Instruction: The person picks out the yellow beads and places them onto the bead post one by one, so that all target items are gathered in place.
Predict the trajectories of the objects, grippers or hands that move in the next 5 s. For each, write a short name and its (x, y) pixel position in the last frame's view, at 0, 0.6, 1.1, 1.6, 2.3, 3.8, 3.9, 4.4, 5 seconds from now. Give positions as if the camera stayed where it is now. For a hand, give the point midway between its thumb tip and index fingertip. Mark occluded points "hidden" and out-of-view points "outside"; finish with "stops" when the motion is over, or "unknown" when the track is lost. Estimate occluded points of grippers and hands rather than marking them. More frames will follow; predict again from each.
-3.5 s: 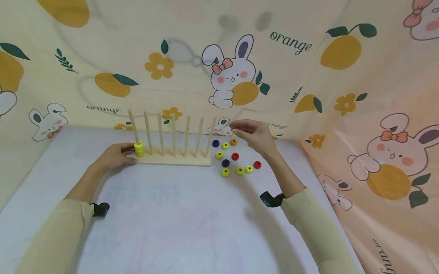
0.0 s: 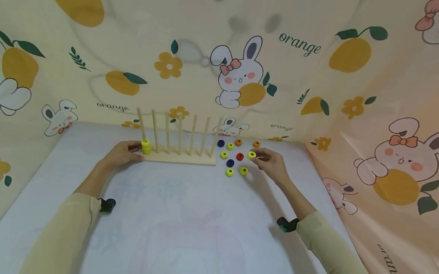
yellow bead: (252, 155) (243, 140) (230, 120) (209, 111) (179, 103) (138, 105) (137, 108) (145, 140) (145, 140)
right hand: (255, 155) (247, 139) (232, 121) (212, 112) (182, 103) (141, 106) (142, 107) (150, 101) (186, 105)

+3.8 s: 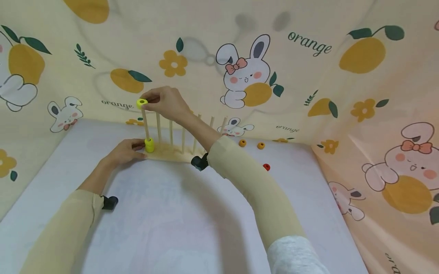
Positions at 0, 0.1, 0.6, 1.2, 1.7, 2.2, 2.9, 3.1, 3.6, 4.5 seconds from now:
yellow bead: (142, 103) (141, 106) (149, 138) stops
right hand: (145, 104) (146, 106) (154, 100) (190, 105) (210, 113) (233, 125) (248, 155) (250, 161) (252, 171) (250, 169)

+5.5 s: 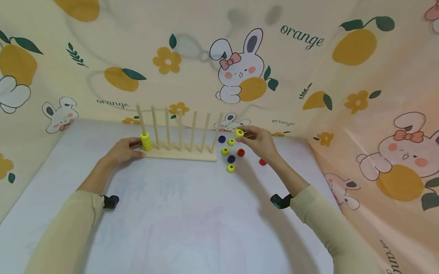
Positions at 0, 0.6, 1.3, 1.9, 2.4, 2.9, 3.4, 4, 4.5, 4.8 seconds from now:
yellow bead: (239, 133) (230, 113) (205, 100) (174, 97) (156, 96) (138, 99) (138, 104) (144, 133) stops
right hand: (241, 134) (232, 114) (208, 102) (177, 99) (160, 97) (143, 101) (142, 105) (145, 100) (160, 97) (172, 99)

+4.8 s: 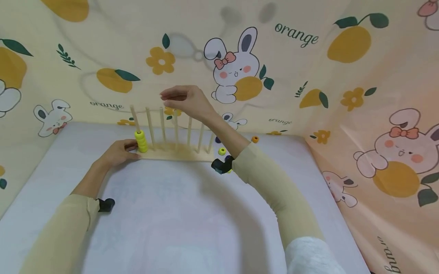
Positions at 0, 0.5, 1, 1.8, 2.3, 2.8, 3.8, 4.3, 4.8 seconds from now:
yellow bead: (227, 169) (227, 169) (227, 169) (227, 169) (227, 169) (228, 170) (229, 158) (228, 141) (225, 120)
right hand: (167, 100) (190, 110) (205, 125) (229, 148) (233, 163) (233, 168) (232, 158) (231, 141) (228, 120)

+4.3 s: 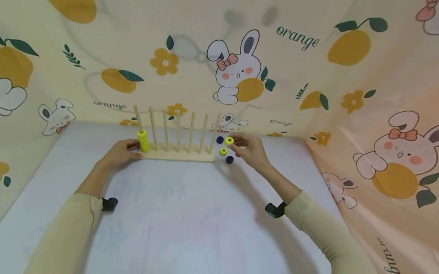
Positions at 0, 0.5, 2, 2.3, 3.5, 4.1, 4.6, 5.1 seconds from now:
yellow bead: (229, 141) (227, 120) (165, 90) (154, 90) (135, 106) (141, 130) stops
right hand: (233, 142) (230, 121) (169, 91) (158, 91) (139, 105) (145, 99) (173, 93) (202, 97)

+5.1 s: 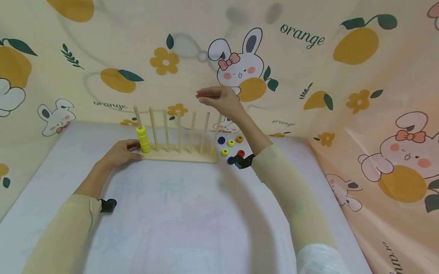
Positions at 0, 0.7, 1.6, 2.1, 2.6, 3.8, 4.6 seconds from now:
yellow bead: (230, 143) (230, 143) (230, 143) (230, 143) (230, 143) (235, 134) (230, 115)
right hand: (203, 97) (223, 110) (239, 134) (238, 142) (235, 143) (239, 134) (234, 114)

